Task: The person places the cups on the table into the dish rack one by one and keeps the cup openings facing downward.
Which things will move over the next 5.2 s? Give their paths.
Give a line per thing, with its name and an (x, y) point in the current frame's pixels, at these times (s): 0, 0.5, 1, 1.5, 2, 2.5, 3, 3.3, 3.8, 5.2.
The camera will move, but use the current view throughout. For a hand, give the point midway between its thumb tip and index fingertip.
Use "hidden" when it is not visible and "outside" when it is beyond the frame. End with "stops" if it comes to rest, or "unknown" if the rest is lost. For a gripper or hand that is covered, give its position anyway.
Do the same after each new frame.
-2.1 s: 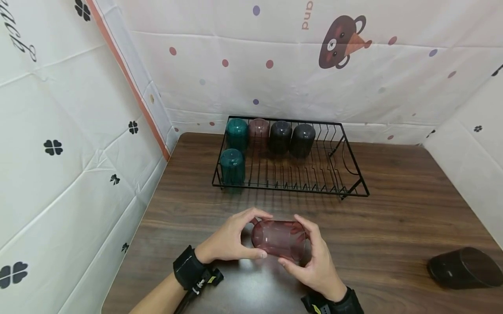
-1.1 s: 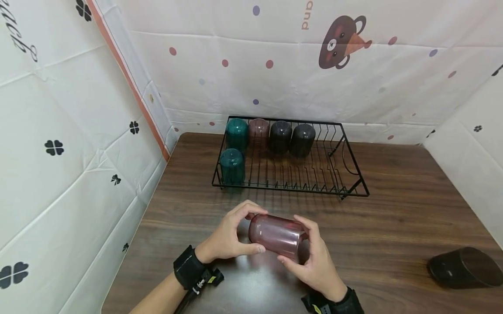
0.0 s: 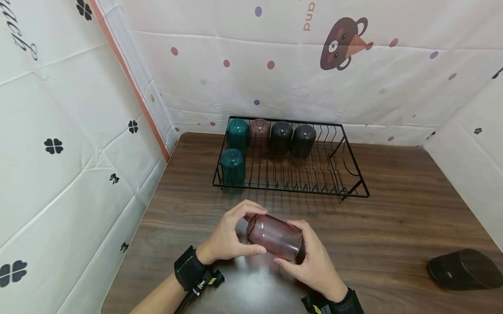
pink translucent cup: (275, 236) (277, 237) (278, 238) (279, 242) (278, 243) (278, 244) (278, 245) (279, 245) (280, 249) (279, 249)
left hand: (267, 233) (267, 233) (268, 231) (271, 237) (272, 239) (273, 240) (273, 242) (275, 243) (277, 247) (280, 252)
right hand: (282, 243) (281, 244) (281, 245) (278, 248) (278, 249) (278, 251) (277, 253) (277, 254) (275, 259) (275, 260)

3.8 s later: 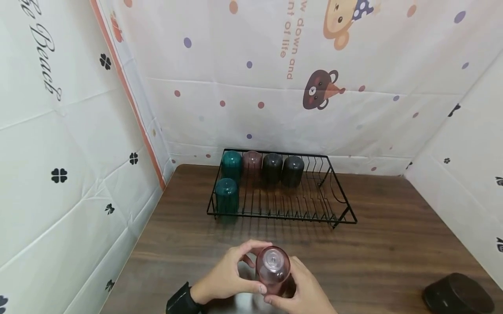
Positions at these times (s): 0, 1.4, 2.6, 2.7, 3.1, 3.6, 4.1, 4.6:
pink translucent cup: (273, 270) (272, 270) (259, 219) (258, 216) (257, 205) (252, 193) (254, 188) (254, 185)
left hand: (269, 267) (273, 272) (258, 215) (258, 212) (256, 202) (254, 191) (256, 185) (255, 182)
right hand: (268, 281) (268, 282) (286, 278) (292, 278) (336, 278) (433, 284) (474, 299) (469, 302)

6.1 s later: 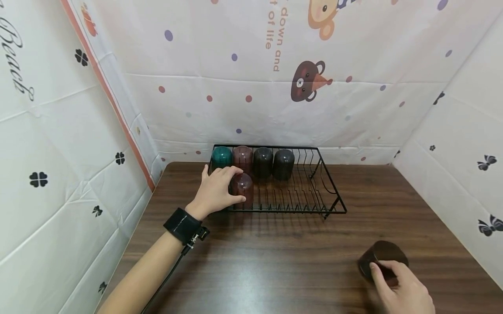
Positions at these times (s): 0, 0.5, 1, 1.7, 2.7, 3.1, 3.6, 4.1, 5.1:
dark gray translucent cup: (382, 261) (364, 257) (342, 253) (317, 252) (285, 256) (274, 259) (268, 261) (263, 259) (259, 250)
left hand: (244, 186) (243, 186) (244, 187) (260, 232) (268, 260) (266, 262) (268, 268) (266, 263) (265, 260)
right hand: (381, 266) (360, 263) (337, 263) (313, 266) (285, 273) (275, 279) (269, 282) (263, 279) (266, 249)

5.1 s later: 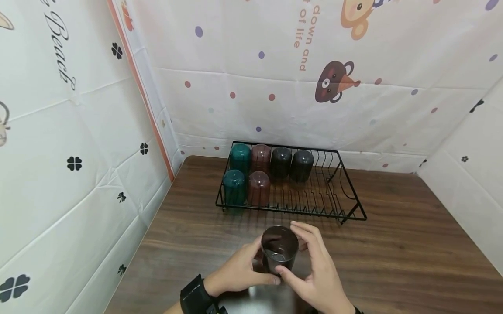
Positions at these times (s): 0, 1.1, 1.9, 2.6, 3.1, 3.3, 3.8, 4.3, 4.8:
left hand: (282, 260) (273, 252) (267, 246) (265, 245) (267, 248) (268, 249) (271, 251) (277, 253) (282, 249)
right hand: (285, 250) (292, 249) (292, 250) (282, 257) (275, 260) (274, 261) (271, 262) (272, 262) (277, 259)

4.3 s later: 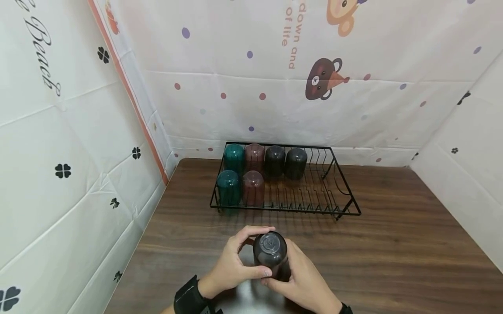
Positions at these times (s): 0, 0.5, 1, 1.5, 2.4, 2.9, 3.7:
dark gray translucent cup: (271, 254) (274, 248) (274, 233) (279, 224) (281, 182) (281, 177) (280, 188)
left hand: (272, 252) (277, 248) (278, 232) (283, 220) (288, 177) (289, 172) (288, 184)
right hand: (267, 261) (272, 258) (302, 236) (324, 221) (324, 224) stops

